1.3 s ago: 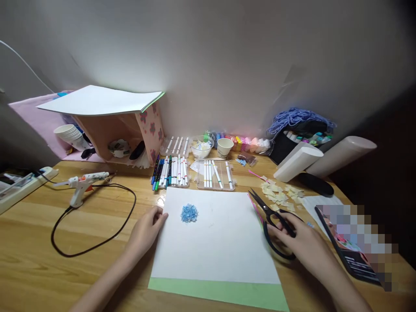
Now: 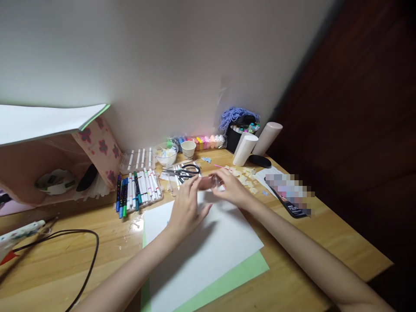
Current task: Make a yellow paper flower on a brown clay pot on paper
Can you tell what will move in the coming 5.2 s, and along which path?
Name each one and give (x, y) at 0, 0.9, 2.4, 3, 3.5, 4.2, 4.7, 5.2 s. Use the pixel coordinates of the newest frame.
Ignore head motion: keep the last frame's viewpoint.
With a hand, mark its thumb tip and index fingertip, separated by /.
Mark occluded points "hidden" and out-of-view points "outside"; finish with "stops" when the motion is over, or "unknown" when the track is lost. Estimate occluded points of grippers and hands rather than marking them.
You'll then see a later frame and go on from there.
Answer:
clear packet of brown clay: (208, 183) (217, 214) (218, 216) (220, 218) (218, 214) (221, 218) stops
left hand: (207, 204)/(204, 183) (222, 217)/(221, 202) (225, 221)/(221, 203) (227, 221)/(222, 203) (230, 222)/(217, 211) (231, 225)/(220, 211) (226, 218)/(220, 208) (221, 218)/(220, 207)
right hand: (215, 187)/(209, 176) (217, 218)/(220, 218) (218, 223)/(217, 220) (218, 217)/(221, 218) (222, 211)/(228, 217) (218, 217)/(217, 213) stops

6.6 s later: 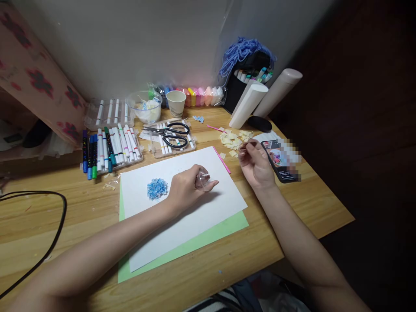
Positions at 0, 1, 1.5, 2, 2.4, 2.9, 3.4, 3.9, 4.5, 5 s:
clear packet of brown clay: (202, 179) (201, 177) (199, 166) (204, 169) (204, 169) (199, 170) (198, 172) (196, 171) (201, 167) (202, 173)
small piece of brown clay: (244, 147) (243, 144) (219, 162) (213, 159) hidden hidden hidden hidden hidden hidden
left hand: (216, 183)/(206, 175) (215, 180)/(207, 173) (214, 170)/(208, 146) (209, 163)/(214, 158) (131, 109)/(138, 108) (68, 64)/(91, 87) (100, 92)/(111, 94) (197, 184)/(198, 167) (210, 177)/(200, 173) (206, 178)/(195, 171)
right hand: (239, 149)/(240, 147) (236, 149)/(240, 143) (224, 163)/(227, 158) (220, 162)/(214, 160) (220, 158)/(217, 158) (204, 179)/(206, 158) (208, 169)/(215, 163) (207, 168)/(208, 171) (209, 171)/(207, 165) (207, 176)/(204, 166)

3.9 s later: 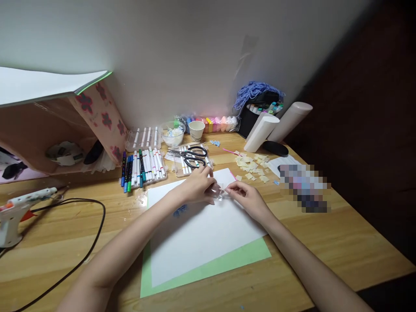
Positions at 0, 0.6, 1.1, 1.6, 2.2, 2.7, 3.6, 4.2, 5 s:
clear packet of brown clay: (216, 191) (222, 188) (222, 193) (230, 191) (227, 188) (230, 192) stops
left hand: (216, 204)/(217, 187) (230, 197)/(219, 193) (226, 198)/(215, 191) (229, 195)/(221, 189) (234, 196)/(221, 191) (239, 199)/(224, 195) (237, 182)/(232, 202) (237, 184)/(232, 191) (233, 182)/(231, 187)
right hand: (227, 189)/(227, 192) (229, 192)/(227, 186) (227, 196)/(224, 187) (241, 191)/(242, 191) (241, 194)/(239, 192) (240, 196)/(237, 192) (249, 174)/(249, 182) (237, 186)/(237, 187) (238, 188)/(241, 195)

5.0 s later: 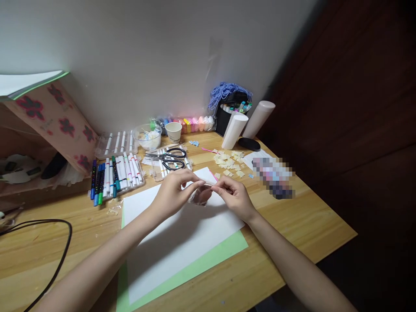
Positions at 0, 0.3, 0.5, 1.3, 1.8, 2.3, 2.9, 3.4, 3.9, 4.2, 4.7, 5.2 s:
clear packet of brown clay: (202, 195) (202, 204) (204, 199) (200, 148) stops
left hand: (204, 183)/(204, 188) (205, 188)/(203, 195) (200, 182)/(203, 185) (160, 187)/(169, 185) (171, 185)/(183, 188) (145, 183)/(153, 177) (120, 210)/(124, 205) (121, 209)/(125, 206) (124, 211)/(129, 206) (124, 211)/(129, 206) (120, 210)/(125, 206) (120, 210)/(126, 205)
right hand: (212, 188)/(216, 195) (209, 196)/(210, 203) (214, 188)/(215, 197) (192, 164)/(187, 160) (182, 201)/(171, 189) (204, 174)/(197, 176) (200, 188)/(195, 186) (200, 187)/(196, 198) (193, 209)/(195, 207) (190, 215)/(187, 207) (195, 195)/(195, 203) (193, 200)/(191, 206)

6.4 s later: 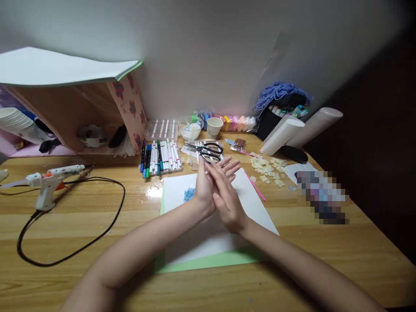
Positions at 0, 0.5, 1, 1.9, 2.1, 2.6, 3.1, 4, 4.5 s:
white paper sheet with a blue flower: (213, 214) (213, 214) (213, 214) (214, 211) (213, 212) (214, 214) (203, 193) (203, 198) (205, 203)
right hand: (213, 187)/(206, 160) (211, 181)/(203, 157) (217, 198)/(203, 192) (254, 199)/(258, 198) (256, 198)/(257, 199) (251, 198)/(255, 201) (259, 187)/(249, 184) (207, 188)/(203, 183) (209, 186)/(204, 182)

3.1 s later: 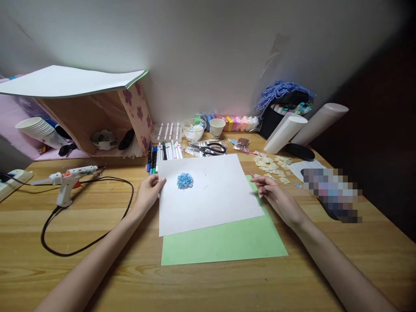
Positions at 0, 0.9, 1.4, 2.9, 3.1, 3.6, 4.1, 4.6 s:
white paper sheet with a blue flower: (207, 191) (207, 196) (209, 201) (209, 205) stops
small piece of brown clay: hidden hidden hidden hidden hidden (218, 189) (229, 187) hidden
left hand: (168, 178)/(166, 179) (167, 181)/(164, 173) (168, 186)/(167, 179) (168, 187)/(168, 181) (167, 186)/(164, 178) (221, 189)/(221, 194) (232, 185)/(227, 194) (217, 171)/(215, 179)
right hand: (262, 184)/(252, 182) (210, 186)/(206, 182) (212, 185)/(207, 180) (213, 197)/(207, 192) (212, 196)/(208, 186) (219, 194)/(217, 188) (230, 191)/(232, 186) (266, 163)/(260, 167)

